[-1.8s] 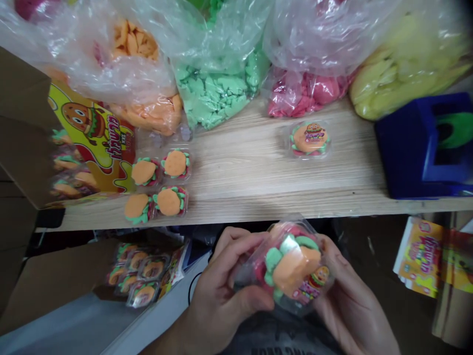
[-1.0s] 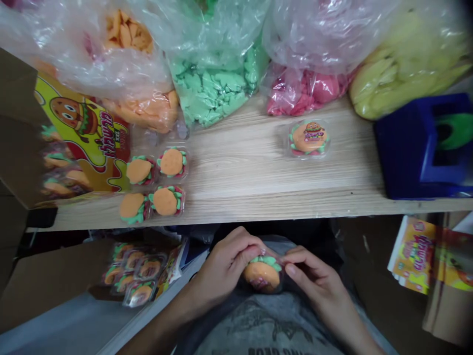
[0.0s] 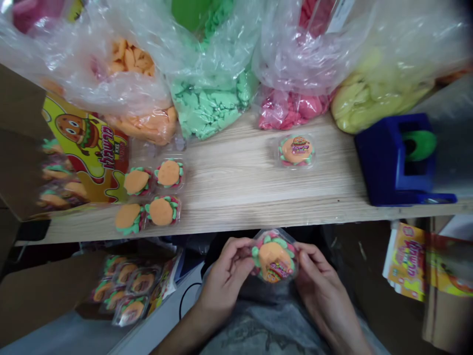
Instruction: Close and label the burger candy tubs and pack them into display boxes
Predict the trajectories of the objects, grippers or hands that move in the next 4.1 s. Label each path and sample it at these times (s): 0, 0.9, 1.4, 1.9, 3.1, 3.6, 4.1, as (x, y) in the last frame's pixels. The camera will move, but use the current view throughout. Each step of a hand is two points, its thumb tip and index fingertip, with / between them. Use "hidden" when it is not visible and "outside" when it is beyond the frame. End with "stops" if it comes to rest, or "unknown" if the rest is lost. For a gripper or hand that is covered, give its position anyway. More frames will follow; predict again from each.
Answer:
burger candy in clear tub: (275, 257) (261, 275) (274, 282) (243, 256) (247, 148) (265, 157) (267, 184)
left hand: (248, 254)/(255, 246) (235, 260)/(252, 257) (246, 274)/(254, 253) (221, 235)/(233, 235) (257, 144)/(243, 143) (255, 137)/(262, 147) (255, 166)/(242, 157)
right hand: (299, 256)/(292, 253) (288, 275)/(281, 265) (304, 257)/(295, 251) (267, 245)/(261, 241) (424, 192)/(424, 196) (413, 209)/(405, 211) (296, 225)/(308, 258)

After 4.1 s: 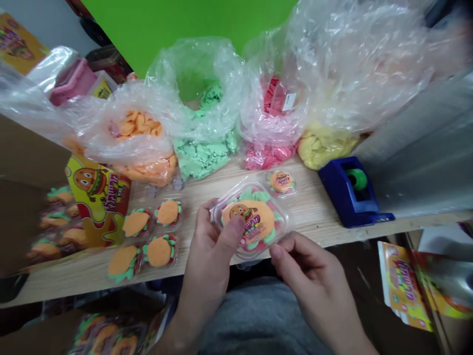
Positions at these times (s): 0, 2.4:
burger candy in clear tub: (249, 221) (245, 196)
left hand: (239, 210)/(232, 201) (219, 201)/(216, 196)

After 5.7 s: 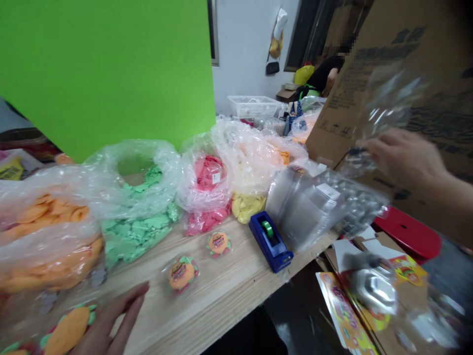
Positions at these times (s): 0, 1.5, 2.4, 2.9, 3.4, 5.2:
burger candy in clear tub: (182, 273) (182, 273) (182, 273) (182, 273) (182, 273) outside
clear plastic divider sheet: (384, 110) outside outside outside outside outside
right hand: (366, 150)/(356, 147) outside outside outside outside unknown

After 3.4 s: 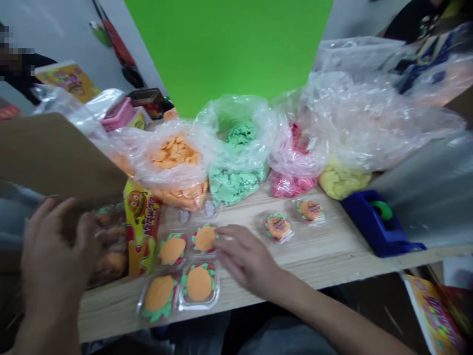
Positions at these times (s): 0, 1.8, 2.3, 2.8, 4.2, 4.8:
burger candy in clear tub: (278, 227) (49, 206) (50, 210) (71, 208) stops
burger candy in clear tub: (310, 210) hidden hidden (272, 224) (95, 225) (93, 230)
burger candy in clear tub: (199, 283) (199, 283) (199, 283) (199, 283) (201, 283) (301, 283)
burger candy in clear tub: (205, 239) (205, 239) (205, 239) (205, 239) (205, 239) (290, 238)

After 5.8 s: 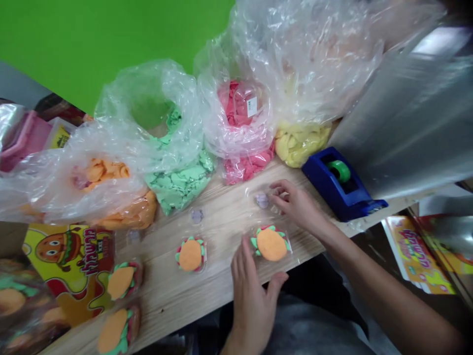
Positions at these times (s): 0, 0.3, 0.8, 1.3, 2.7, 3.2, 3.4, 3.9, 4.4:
burger candy in clear tub: (271, 245) (268, 242) (266, 239) (267, 240) (260, 278) (265, 297) (264, 296) (276, 334) (277, 341)
left hand: (270, 262)/(243, 232) (262, 254)/(250, 233) (256, 259)/(257, 244) (241, 256)/(251, 250) (224, 268)/(228, 250) (226, 283)/(228, 280) (226, 289)/(227, 281) (257, 341)/(266, 336) (258, 353)/(270, 344)
right hand: (271, 197)/(269, 190) (281, 212)/(280, 200) (279, 266)/(268, 245) (279, 263)/(266, 250) (291, 274)/(274, 246) (287, 278)/(274, 255) (287, 285)/(273, 268) (289, 327)/(278, 322) (289, 330)/(281, 338)

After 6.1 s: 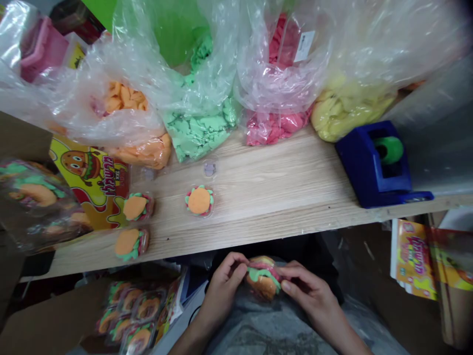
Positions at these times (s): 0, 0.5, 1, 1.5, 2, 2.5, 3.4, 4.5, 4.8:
burger candy in clear tub: (263, 278) (258, 285) (257, 278) (265, 289) (266, 275) (273, 270) (274, 273) (292, 242) (275, 204)
left hand: (246, 263)/(249, 266) (256, 261)/(258, 271) (242, 265)/(249, 270) (248, 276)/(246, 276) (244, 254)/(250, 260) (253, 269)/(274, 264) (266, 267)/(269, 267) (260, 229)/(260, 227) (252, 215)/(250, 216)
right hand: (284, 283)/(276, 276) (278, 293)/(273, 277) (281, 290)/(283, 290) (282, 286)/(276, 283) (289, 267)/(284, 262) (294, 275)/(286, 260) (279, 261)/(278, 267) (344, 219)/(338, 202) (410, 190)/(406, 188)

